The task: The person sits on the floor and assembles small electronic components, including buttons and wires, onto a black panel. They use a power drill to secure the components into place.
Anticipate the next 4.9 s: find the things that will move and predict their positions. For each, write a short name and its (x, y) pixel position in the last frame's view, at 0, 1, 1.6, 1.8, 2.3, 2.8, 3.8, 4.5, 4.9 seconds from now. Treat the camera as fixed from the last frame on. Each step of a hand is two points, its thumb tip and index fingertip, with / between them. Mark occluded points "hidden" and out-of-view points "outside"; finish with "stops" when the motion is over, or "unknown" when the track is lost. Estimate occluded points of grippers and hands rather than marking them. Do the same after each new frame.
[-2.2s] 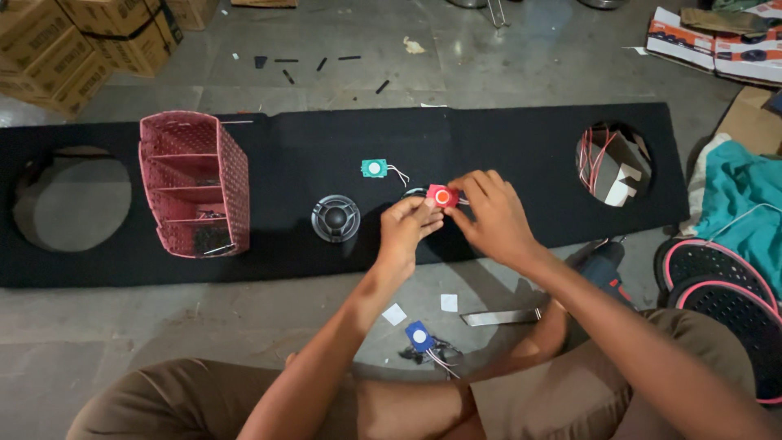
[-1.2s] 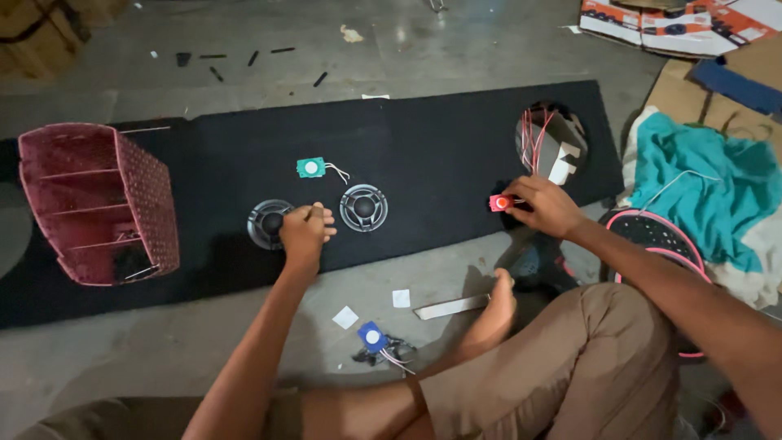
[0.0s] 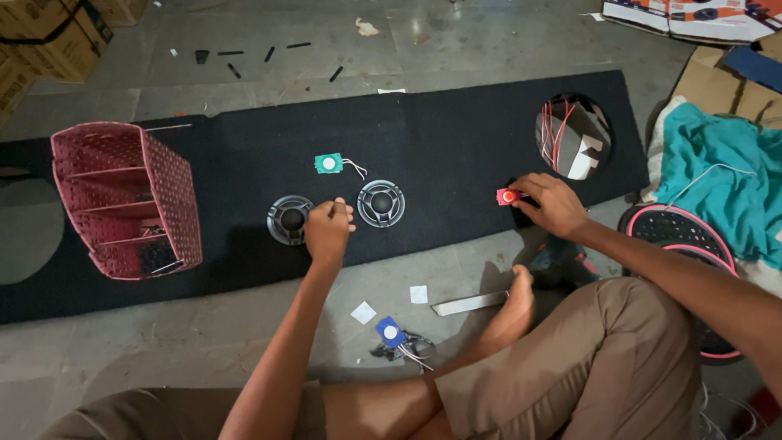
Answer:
red LED module with wires: (508, 196) (492, 193) (491, 194) (490, 195) (489, 196) (490, 194) hidden hidden hidden
left hand: (340, 201)/(348, 209) (340, 201)/(346, 213) (341, 203)/(347, 215) (341, 203)/(346, 213) (339, 202)/(344, 213) (341, 202)/(341, 213) (343, 202)/(343, 213) (5, 143)/(3, 153) (69, 219)/(49, 236)
right hand: (516, 205)/(512, 188) (508, 205)/(499, 193) (499, 206)/(500, 200) (503, 208)/(499, 198) (512, 207)/(502, 199) (513, 209)/(500, 199) (501, 203)/(498, 192) (475, 238)/(466, 189) (481, 248)/(458, 192)

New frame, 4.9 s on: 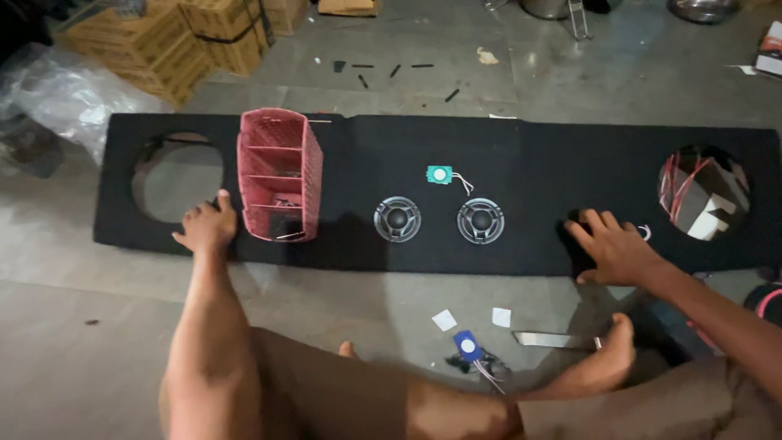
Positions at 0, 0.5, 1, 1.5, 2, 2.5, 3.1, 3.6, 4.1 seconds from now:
pink divided plastic basket: (280, 175) (280, 175) (280, 175) (280, 175) (330, 205) (332, 197) (467, 279) (549, 321) (549, 321)
long black speaker panel: (402, 193) (418, 195) (450, 196) (452, 188) (455, 197) stops
left hand: (222, 193)/(204, 205) (252, 199)/(223, 216) (282, 206)/(259, 221) (292, 207)/(266, 210) (330, 179)/(326, 191) (318, 204)/(316, 198) (436, 260)/(439, 258) (498, 256)/(504, 260) (383, 227)/(385, 240)
right hand: (581, 282)/(563, 221) (600, 259)/(580, 210) (621, 266)/(614, 212) (547, 274)/(548, 241) (455, 365)/(457, 338) (460, 360)/(455, 332) (445, 394)/(442, 382) (455, 369)/(444, 353) (450, 282)/(432, 251)

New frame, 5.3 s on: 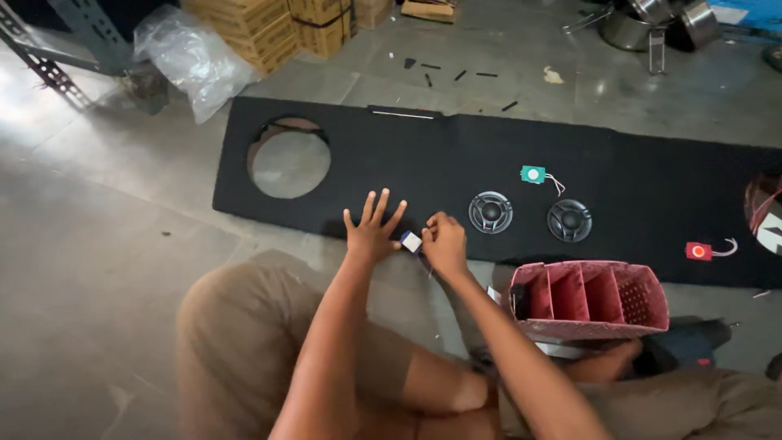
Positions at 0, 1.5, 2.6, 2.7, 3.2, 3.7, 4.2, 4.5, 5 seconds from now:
blue LED module with wires: (412, 243) (422, 217) (419, 215) (419, 216) stops
white square backing paper: (412, 242) (422, 218) (419, 216) (419, 217) stops
left hand: (399, 248)/(404, 203) (415, 220)/(420, 212) (416, 219)/(421, 210) (416, 219)/(420, 210) (416, 218)/(420, 211) (415, 216)/(420, 212) stops

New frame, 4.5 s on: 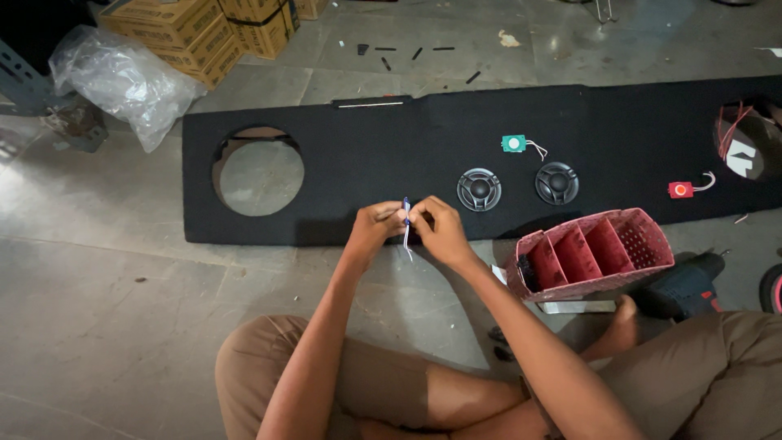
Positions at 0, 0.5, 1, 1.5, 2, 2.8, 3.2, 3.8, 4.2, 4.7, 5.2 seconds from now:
blue LED module with wires: (406, 211) (409, 213) (374, 201) (347, 206) (328, 199) (338, 214) stops
white square backing paper: (408, 213) (413, 213) (405, 234) (417, 314) stops
left hand: (403, 212)/(407, 207) (407, 213)/(412, 209) (378, 205)/(375, 194) (346, 213)/(348, 196) (324, 199)/(324, 193) (335, 217)/(326, 217) (332, 221)/(326, 220) stops
right hand: (412, 216)/(415, 217) (420, 214)/(425, 215) (412, 229)/(417, 228) (422, 276)/(414, 282) (415, 270)/(411, 276) (409, 270)/(410, 268) stops

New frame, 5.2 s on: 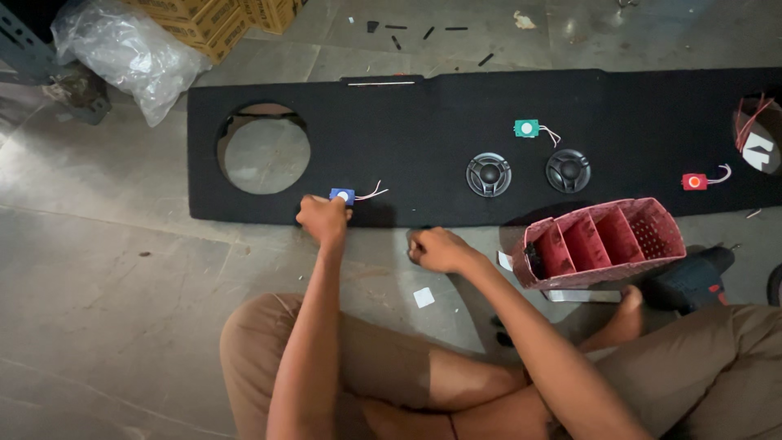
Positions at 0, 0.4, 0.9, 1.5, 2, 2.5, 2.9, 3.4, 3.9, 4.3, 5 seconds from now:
dark cordless power drill: (693, 279) (693, 279) (693, 279) (693, 279) (693, 279) (681, 283) (676, 263) (678, 253) (677, 262) (671, 259) (743, 187)
left hand: (336, 197)/(333, 204) (341, 200)/(333, 182) (344, 203)/(341, 185) (346, 199)/(331, 177) (350, 201)/(342, 188) (446, 210)/(439, 208) (536, 239)/(533, 236) (533, 260)/(533, 239) (533, 252)/(542, 238) (535, 247)/(534, 241) (528, 246)/(528, 241)
right hand: (415, 253)/(418, 255) (410, 253)/(416, 251) (409, 251)/(414, 252) (411, 252)/(415, 252) (464, 246)/(464, 240) (689, 251)/(704, 263) (685, 262)/(699, 271) (684, 265)/(697, 272) (684, 273)/(697, 276) (679, 273)/(692, 272) (724, 190)/(720, 188)

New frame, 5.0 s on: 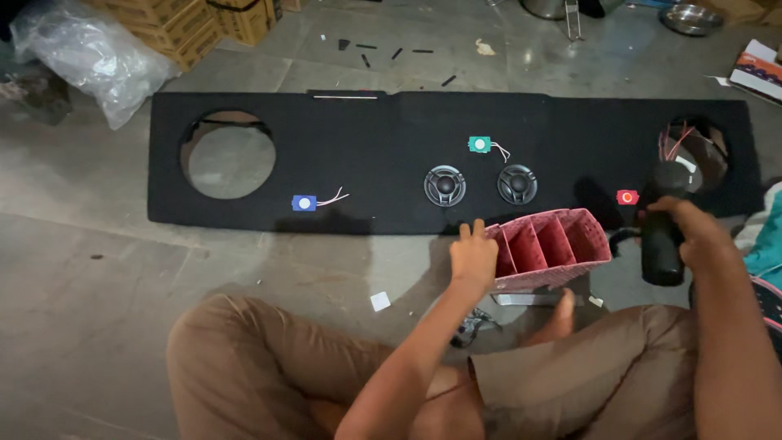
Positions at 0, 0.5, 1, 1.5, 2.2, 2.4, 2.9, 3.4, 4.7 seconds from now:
dark cordless power drill: (666, 202) (700, 180) (699, 175) (594, 190) (587, 165) (578, 153) (561, 141) (558, 139) (543, 115)
left hand: (484, 254)/(485, 250) (485, 254)/(487, 247) (490, 225)/(483, 217) (479, 159)/(482, 158) (500, 168)/(502, 145) (502, 161)/(504, 137) (502, 162)/(499, 137) (497, 163)/(501, 134) (473, 144)/(471, 133)
right hand: (653, 204)/(650, 203) (675, 183)/(664, 182) (667, 180)/(651, 178) (563, 206)/(547, 212) (557, 180)/(547, 186) (548, 165)/(539, 167) (537, 152)/(530, 160) (531, 152)/(527, 157) (521, 143)/(517, 144)

